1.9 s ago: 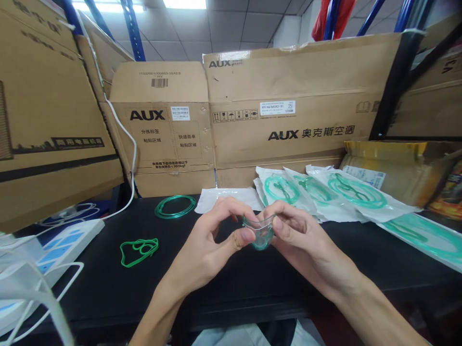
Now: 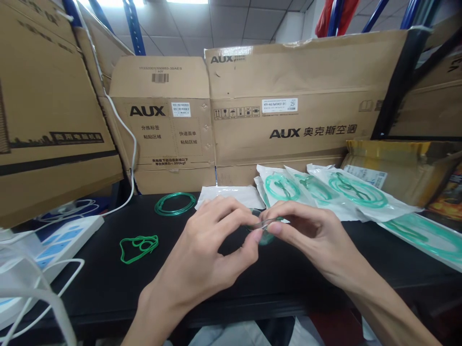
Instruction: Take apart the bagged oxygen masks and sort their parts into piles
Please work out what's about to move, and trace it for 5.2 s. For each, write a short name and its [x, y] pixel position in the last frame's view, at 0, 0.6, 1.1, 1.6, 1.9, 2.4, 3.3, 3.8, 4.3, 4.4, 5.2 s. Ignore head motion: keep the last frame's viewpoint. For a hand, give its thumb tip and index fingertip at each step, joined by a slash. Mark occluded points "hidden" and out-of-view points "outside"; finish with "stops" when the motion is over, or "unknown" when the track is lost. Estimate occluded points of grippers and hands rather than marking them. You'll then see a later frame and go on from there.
clear oxygen mask: [264, 231] [263, 239] [266, 247] [261, 243] [261, 242] [259, 246] [259, 229] [268, 235] [272, 242] [270, 242] [251, 240]
green elastic strap: [139, 247] [139, 247] [139, 247] [139, 247] [139, 247] [139, 247] [139, 247] [154, 245] [228, 258] [230, 259] [231, 261]
left hand: [254, 232]/[259, 232] [260, 238]/[263, 248] [264, 248]/[261, 245] [261, 243]/[261, 249] [258, 241]/[258, 244] [259, 239]/[255, 245] [250, 224]/[249, 225] [149, 245]/[156, 233] [226, 238]/[231, 235] [229, 239]/[233, 241] [226, 255]/[235, 256]
right hand: [268, 229]/[264, 229] [269, 226]/[267, 239] [282, 243]/[272, 239] [266, 246]/[268, 248] [261, 238]/[264, 243] [257, 241]/[262, 244] [247, 235]/[248, 215] [261, 243]/[252, 225] [269, 248]/[262, 236] [267, 245]/[259, 238] [254, 256]/[234, 249]

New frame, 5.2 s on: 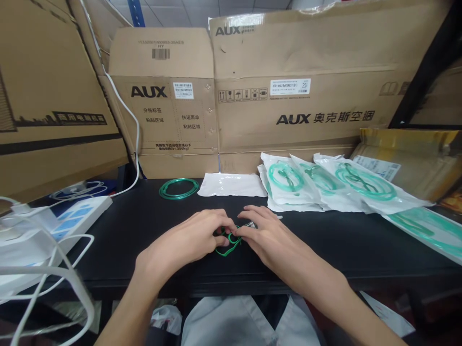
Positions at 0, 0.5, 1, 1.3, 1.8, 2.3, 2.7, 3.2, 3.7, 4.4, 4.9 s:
clear oxygen mask: [250, 226] [250, 226] [250, 226] [250, 226] [250, 226] [261, 202] [258, 199] [259, 195] [259, 193] [255, 190] [258, 202]
green elastic strap: [230, 243] [233, 237] [233, 237] [231, 238] [232, 244] [229, 233] [232, 232] [237, 236] [239, 236] [241, 240] [245, 239]
left hand: [225, 237]/[234, 239] [230, 230]/[233, 234] [227, 230]/[235, 230] [237, 226]/[240, 229] [245, 223]/[246, 227] [246, 205]/[245, 213] [248, 202]/[248, 210] [250, 201]/[247, 213] [255, 203]/[253, 199] [258, 209]/[256, 200] [261, 208]/[263, 212]
right hand: [253, 240]/[233, 233] [252, 242]/[234, 239] [250, 237]/[238, 241] [250, 236]/[239, 243] [253, 234]/[246, 231] [263, 201]/[261, 195] [261, 200]/[263, 193] [262, 198]/[265, 191] [263, 195]/[266, 191] [260, 204]/[259, 204] [260, 205]/[261, 209]

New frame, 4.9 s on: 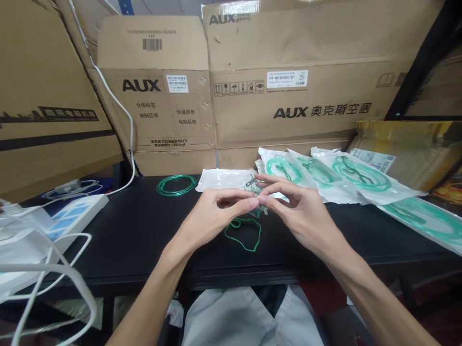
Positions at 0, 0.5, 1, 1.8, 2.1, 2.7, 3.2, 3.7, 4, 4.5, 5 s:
clear oxygen mask: [256, 195] [256, 204] [255, 207] [260, 205] [265, 207] [268, 202] [265, 203] [262, 205] stops
green elastic strap: [243, 232] [243, 229] [243, 229] [239, 238] [242, 240] [252, 233] [248, 236] [247, 237] [247, 235] [250, 233] [252, 237]
left hand: [259, 201]/[261, 205] [254, 198]/[253, 212] [247, 204]/[248, 216] [238, 215]/[240, 220] [239, 232]/[237, 235] [243, 209]/[246, 212] [250, 203]/[249, 210] [249, 202]/[250, 209] [246, 199]/[246, 206] [248, 200]/[248, 206] [251, 198]/[252, 205]
right hand: [258, 198]/[259, 202] [261, 201]/[258, 207] [274, 188]/[275, 195] [256, 219]/[254, 201] [265, 224]/[260, 202] [270, 221]/[264, 199] [268, 219]/[265, 197] [262, 222]/[262, 201] [263, 221]/[263, 200] [261, 223]/[261, 200] [263, 197]/[251, 191]

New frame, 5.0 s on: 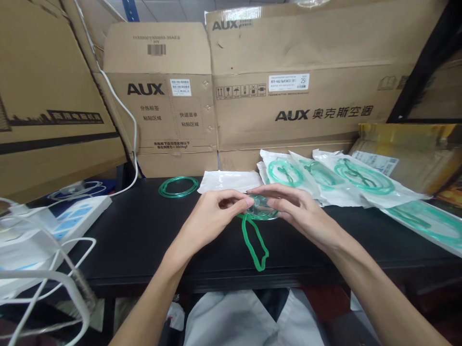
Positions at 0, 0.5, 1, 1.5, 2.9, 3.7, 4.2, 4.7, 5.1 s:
clear oxygen mask: [261, 208] [262, 207] [263, 212] [267, 215] [263, 199] [262, 199] [261, 200] [267, 206] [271, 205]
green elastic strap: [254, 240] [265, 239] [264, 234] [266, 234] [247, 208] [246, 208] [245, 214] [235, 215] [233, 204]
left hand: [254, 200]/[254, 208] [256, 198]/[255, 217] [257, 199]/[258, 218] [260, 205]/[257, 226] [258, 195]/[264, 198] [260, 200]/[263, 187] [252, 206]/[248, 207] [220, 206]/[217, 208] [208, 192]/[205, 193]
right hand: [266, 199]/[254, 193] [260, 200]/[262, 205] [260, 200]/[261, 206] [272, 187]/[276, 194] [258, 192]/[260, 192] [259, 205]/[257, 189] [256, 209]/[253, 190] [260, 218]/[261, 203] [264, 213]/[260, 205]

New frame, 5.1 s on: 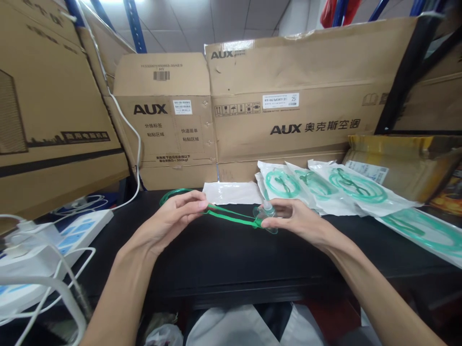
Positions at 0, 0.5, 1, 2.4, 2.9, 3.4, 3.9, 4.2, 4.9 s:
clear oxygen mask: [267, 216] [269, 220] [264, 232] [293, 228] [293, 228] [293, 228] [293, 228] [293, 228] [302, 210]
green elastic strap: [232, 216] [230, 224] [228, 245] [273, 233] [273, 233] [273, 233] [273, 233] [273, 233] [270, 223]
coiled green tubing: [176, 197] [176, 197] [182, 198] [222, 263] [220, 256] [219, 249] [218, 234] [219, 238] [225, 238]
left hand: [208, 205]/[206, 206] [202, 221]/[206, 217] [189, 205]/[186, 202] [306, 161]/[301, 178] [197, 244]/[205, 249] [202, 238]/[202, 246] [208, 242]/[216, 243] [213, 243]/[221, 242] [231, 225]/[236, 229]
right hand: [261, 224]/[259, 216] [261, 230]/[260, 220] [254, 247]/[252, 226] [177, 276]/[151, 300] [243, 235]/[237, 235] [242, 235]/[240, 238] [233, 235]/[228, 238] [234, 238]/[229, 245] [296, 210]/[295, 198]

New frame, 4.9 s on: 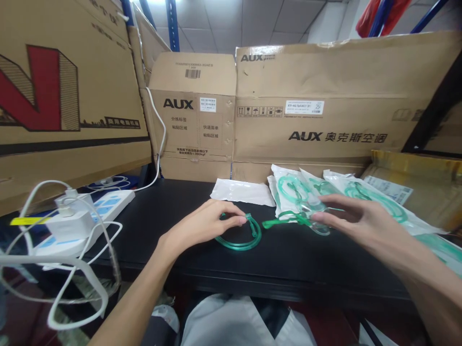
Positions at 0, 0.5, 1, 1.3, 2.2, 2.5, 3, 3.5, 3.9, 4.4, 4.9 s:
clear oxygen mask: [315, 215] [285, 230] [274, 232] [270, 231] [273, 230] [274, 229] [275, 230] [279, 233] [276, 230] [274, 225] [272, 221]
green elastic strap: [285, 221] [270, 277] [284, 277] [289, 276] [278, 271] [274, 272] [283, 276] [282, 276] [283, 278] [291, 267] [291, 235]
coiled green tubing: [238, 231] [241, 232] [244, 231] [244, 231] [246, 234] stops
left hand: [245, 219]/[247, 224] [248, 223]/[251, 223] [255, 228]/[259, 227] [255, 223]/[256, 229] [257, 216]/[257, 223] [260, 216]/[262, 220] [259, 220]/[260, 221] [256, 218]/[263, 224] [254, 219]/[260, 224] [251, 220]/[256, 228] [258, 215]/[251, 232]
right hand: [310, 214]/[309, 203] [281, 231]/[275, 222] [266, 240]/[264, 227] [268, 231]/[263, 226] [268, 226]/[276, 245] [274, 217]/[278, 241] [274, 224]/[283, 245] [276, 226]/[289, 248] [272, 230]/[279, 241] [266, 232]/[263, 225] [272, 230]/[266, 211]

